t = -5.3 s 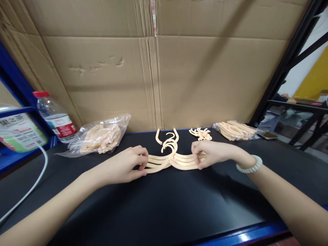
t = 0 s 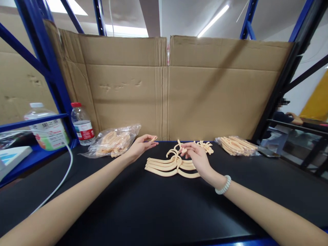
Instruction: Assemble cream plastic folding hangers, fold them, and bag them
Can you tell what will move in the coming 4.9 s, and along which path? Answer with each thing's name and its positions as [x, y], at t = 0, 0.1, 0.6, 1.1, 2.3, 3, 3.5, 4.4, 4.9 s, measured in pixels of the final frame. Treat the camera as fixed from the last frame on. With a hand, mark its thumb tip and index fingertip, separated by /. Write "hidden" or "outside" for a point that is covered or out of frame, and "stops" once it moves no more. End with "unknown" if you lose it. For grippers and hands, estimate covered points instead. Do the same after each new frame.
cream plastic hanger arm: [153, 140] [158, 147] [170, 160] [168, 163] [168, 163] [167, 162] [167, 161] [161, 166] [162, 167]
left hand: [156, 141]/[156, 142] [159, 145]/[160, 145] [172, 167]/[168, 172] [171, 172]/[171, 180] [172, 172]/[173, 182] [171, 170]/[173, 180] [171, 171]/[173, 180] [177, 170]/[173, 171] [177, 170]/[173, 174]
right hand: [186, 149]/[182, 147] [185, 152]/[181, 151] [183, 155]/[186, 151] [182, 161]/[182, 162] [179, 161]/[182, 166] [180, 160]/[183, 165] [179, 160]/[184, 164] [180, 160]/[184, 165] [179, 159]/[181, 165]

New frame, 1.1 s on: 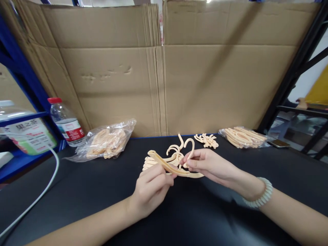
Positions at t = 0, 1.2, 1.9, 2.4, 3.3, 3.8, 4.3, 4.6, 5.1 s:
cream plastic hanger arm: [167, 166] [167, 166] [166, 166] [166, 165] [159, 170] [160, 172] [160, 173] [161, 168] [161, 164]
cream plastic hanger hook: [191, 144] [187, 151] [188, 149] [189, 150] [189, 150] [187, 152] [185, 152] [185, 153] [178, 150]
left hand: [171, 176]/[171, 187] [172, 176]/[175, 189] [171, 174]/[174, 186] [171, 174]/[174, 187] [178, 172]/[174, 174] [178, 172]/[173, 178] [181, 175]/[174, 180] [184, 173]/[174, 171] [184, 172]/[171, 169]
right hand: [184, 163]/[184, 163] [181, 164]/[185, 168] [182, 162]/[186, 165] [180, 161]/[186, 165] [181, 161]/[186, 166] [180, 161]/[183, 166] [179, 163]/[187, 168] [178, 166]/[186, 170] [181, 158]/[181, 165]

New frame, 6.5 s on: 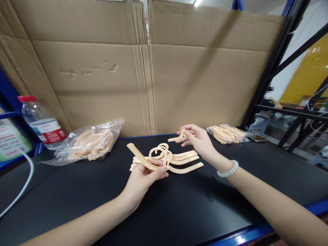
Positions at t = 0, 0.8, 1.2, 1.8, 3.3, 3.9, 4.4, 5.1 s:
cream plastic hanger arm: [145, 161] [145, 163] [144, 163] [140, 162] [140, 162] [137, 145] [150, 186] [149, 165]
cream plastic hanger hook: [164, 151] [163, 155] [161, 155] [158, 155] [156, 155] [164, 128] [173, 162] [168, 147]
cream plastic hanger arm: [178, 138] [177, 166] [176, 165] [162, 145] [167, 151] [179, 148] [181, 184] [177, 160]
stack of cream plastic hangers: [171, 158] [171, 158] [171, 158] [171, 158] [171, 158] [171, 158] [171, 158] [161, 152]
left hand: [169, 167]/[164, 165] [169, 169]/[164, 167] [168, 168]/[164, 168] [167, 169]/[163, 169] [165, 168]/[161, 168] [137, 147]/[136, 144] [135, 185]/[135, 186] [138, 163]/[137, 166]
right hand: [183, 129]/[180, 130] [181, 165]/[178, 167] [182, 166]/[184, 168] [171, 153]/[172, 152] [161, 171]/[169, 168] [186, 151]/[188, 146] [198, 185]/[198, 175] [189, 157]/[188, 157]

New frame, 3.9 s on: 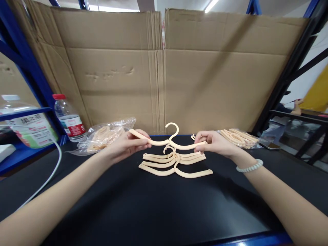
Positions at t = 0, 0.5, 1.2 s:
cream plastic hanger arm: [150, 141] [159, 181] [158, 162]
cream plastic hanger hook: [175, 128] [182, 160] [176, 147]
cream plastic hanger arm: [189, 147] [190, 182] [185, 160]
stack of cream plastic hangers: [174, 159] [174, 159] [171, 150]
left hand: [150, 143]/[149, 140] [146, 179]/[146, 179] [148, 159]/[147, 162]
right hand: [196, 151]/[197, 147] [205, 185]/[206, 176] [197, 158]/[196, 158]

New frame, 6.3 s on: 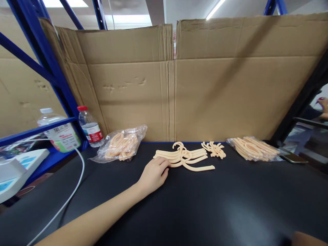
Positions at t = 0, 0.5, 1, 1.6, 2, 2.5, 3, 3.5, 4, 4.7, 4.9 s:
cream plastic hanger arm: [173, 165] [173, 164] [173, 164] [173, 163] [170, 161] [171, 165] [170, 163] [169, 158] stops
cream plastic hanger hook: [187, 154] [187, 154] [187, 154] [187, 154] [187, 154] [185, 156] [182, 150] [180, 142] [176, 139] [174, 143] [175, 144]
cream plastic hanger arm: [198, 169] [198, 169] [198, 169] [198, 169] [198, 169] [197, 173] [196, 177] [193, 169] [193, 165] stops
small cream hanger end clip: hidden hidden hidden [221, 151] [217, 151] [227, 141] [230, 141] [213, 149] [213, 146] [213, 158] [212, 159]
left hand: [166, 169]/[171, 169] [166, 169]/[171, 167] [166, 169]/[171, 168] [166, 168]/[170, 166] [165, 166]/[169, 163] [167, 166]/[170, 166] [167, 165]/[168, 166] [167, 163]/[169, 159] [165, 161]/[167, 158] [166, 162]/[169, 159] [166, 162]/[170, 160]

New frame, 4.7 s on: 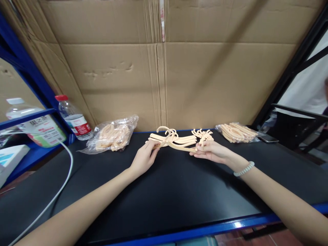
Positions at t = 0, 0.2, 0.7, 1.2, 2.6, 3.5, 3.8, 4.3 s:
cream plastic hanger arm: [160, 144] [161, 145] [160, 147] [161, 146] [161, 161] [156, 158] stops
cream plastic hanger hook: [165, 128] [166, 130] [166, 134] [165, 126] [171, 149] [172, 147] stops
cream plastic hanger arm: [182, 148] [182, 150] [180, 148] [182, 147] [185, 163] [185, 159] stops
small cream hanger end clip: [201, 142] [201, 143] [201, 140] [203, 139] [210, 159] [207, 154] stops
left hand: [158, 148]/[161, 146] [159, 149]/[162, 147] [159, 150]/[162, 148] [158, 150]/[161, 146] [157, 160]/[159, 164] [150, 157]/[151, 158] [147, 157]/[147, 158] [148, 154]/[147, 154]
right hand: [197, 148]/[198, 149] [195, 149]/[197, 149] [193, 149]/[199, 147] [193, 145]/[196, 144] [214, 159]/[212, 159] [208, 154]/[211, 154] stops

